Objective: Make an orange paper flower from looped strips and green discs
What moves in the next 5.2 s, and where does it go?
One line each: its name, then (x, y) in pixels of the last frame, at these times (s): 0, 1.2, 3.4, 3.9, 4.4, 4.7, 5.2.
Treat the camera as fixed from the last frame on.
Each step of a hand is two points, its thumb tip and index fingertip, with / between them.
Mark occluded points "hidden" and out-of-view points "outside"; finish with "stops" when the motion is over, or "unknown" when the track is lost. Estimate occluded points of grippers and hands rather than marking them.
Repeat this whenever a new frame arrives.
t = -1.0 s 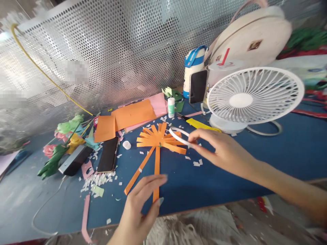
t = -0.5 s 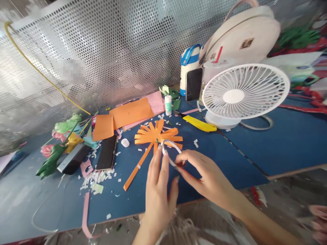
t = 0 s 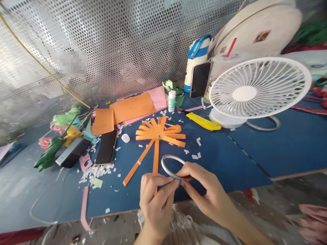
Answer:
orange paper strip flower: (158, 134) (158, 134) (158, 134) (158, 134) (161, 141) stops
thin white tape roll: (176, 167) (208, 145) (211, 146) stops
left hand: (171, 183)/(180, 184) (140, 189)/(155, 184) (168, 212)/(161, 185) (152, 203)/(159, 203) (163, 196)/(171, 193) (166, 181)/(166, 173) (166, 176)/(163, 164)
right hand: (183, 178)/(181, 184) (205, 153)/(201, 147) (180, 172)/(182, 177) (178, 172)/(179, 177) (181, 170)/(182, 174) (180, 173)/(182, 177) (177, 171)/(175, 174)

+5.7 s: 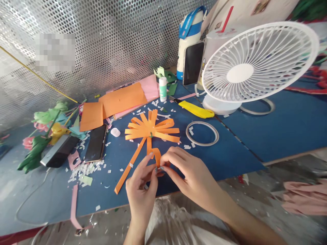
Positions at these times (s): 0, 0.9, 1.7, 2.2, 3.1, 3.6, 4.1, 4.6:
left hand: (154, 169)/(151, 155) (155, 170)/(149, 154) (155, 171)/(143, 151) (154, 172)/(130, 150) (150, 172)/(130, 152) (152, 172)/(131, 152) (154, 176)/(140, 153) (153, 171)/(143, 153)
right hand: (167, 163)/(165, 169) (164, 164)/(164, 169) (162, 165)/(161, 165) (163, 165)/(156, 166) (162, 165)/(155, 164) (163, 164)/(155, 164) (162, 164)/(157, 163) (166, 165)/(158, 167)

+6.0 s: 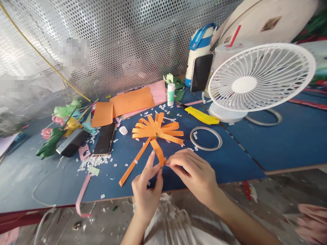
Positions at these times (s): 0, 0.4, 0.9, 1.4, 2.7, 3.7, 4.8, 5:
orange paper strip flower: (155, 131) (155, 131) (155, 132) (155, 132) (151, 129) (149, 137) stops
left hand: (157, 171)/(156, 153) (157, 171)/(163, 161) (157, 171)/(164, 164) (157, 170)/(162, 161) (157, 162)/(162, 158) (150, 146)/(149, 153) stops
right hand: (173, 161)/(171, 168) (172, 162)/(172, 169) (173, 163)/(171, 169) (172, 164)/(169, 172) (155, 135)/(157, 128) (151, 136)/(147, 134) stops

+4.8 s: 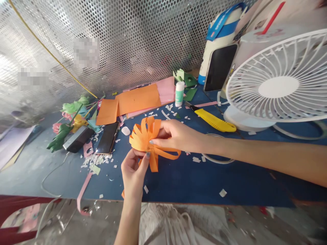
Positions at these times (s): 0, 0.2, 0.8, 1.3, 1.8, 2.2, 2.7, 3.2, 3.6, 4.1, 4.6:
orange paper strip flower: (150, 142) (149, 142) (151, 142) (150, 141) (153, 135) (155, 137) stops
thin white tape roll: (219, 150) (219, 150) (219, 150) (219, 150) (219, 150) (219, 150) (216, 143) (171, 156) (170, 154) (165, 157) (211, 134)
left hand: (149, 151)/(146, 158) (148, 152)/(146, 159) (149, 153)/(148, 157) (145, 152)/(146, 156) (136, 178)/(134, 175) (131, 197)/(138, 181) (126, 185)/(130, 189) (142, 174)/(141, 162) (150, 176)/(160, 167) (151, 173)/(155, 176) (148, 183)/(153, 186)
right hand: (150, 146)/(147, 141) (150, 146)/(146, 140) (153, 153)/(149, 144) (151, 146)/(147, 143) (154, 139)/(147, 133) (180, 132)/(183, 131) (213, 151)/(215, 151) (177, 168)/(175, 164) (169, 169)/(165, 166) (167, 173)/(158, 174) (205, 156)/(199, 150)

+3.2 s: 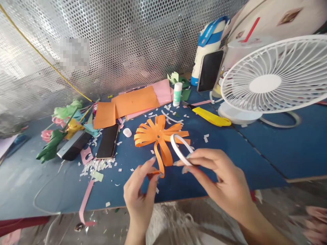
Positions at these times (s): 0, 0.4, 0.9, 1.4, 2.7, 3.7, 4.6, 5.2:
thin white tape roll: (183, 151) (182, 150) (176, 153) (221, 126) (226, 132) stops
left hand: (153, 173)/(154, 160) (162, 175)/(174, 163) (163, 172)/(169, 174) (162, 182)/(168, 184) (163, 179)/(154, 160) (168, 176)/(153, 156) (170, 176)/(155, 157) (167, 176)/(150, 163)
right hand: (191, 163)/(190, 159) (182, 165)/(180, 162) (182, 168)/(173, 171) (216, 148)/(213, 142) (195, 173)/(192, 182) (182, 172)/(184, 179) (183, 170)/(183, 176) (186, 170)/(176, 176)

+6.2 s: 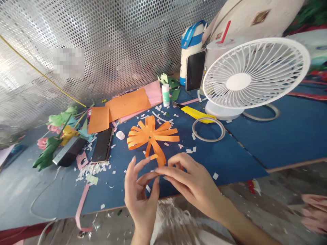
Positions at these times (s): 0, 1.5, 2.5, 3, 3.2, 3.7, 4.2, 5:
left hand: (155, 177)/(136, 159) (150, 174)/(154, 169) (152, 177)/(160, 172) (154, 176)/(159, 172) (155, 175)/(158, 174) stops
right hand: (170, 172)/(158, 170) (162, 168)/(157, 172) stops

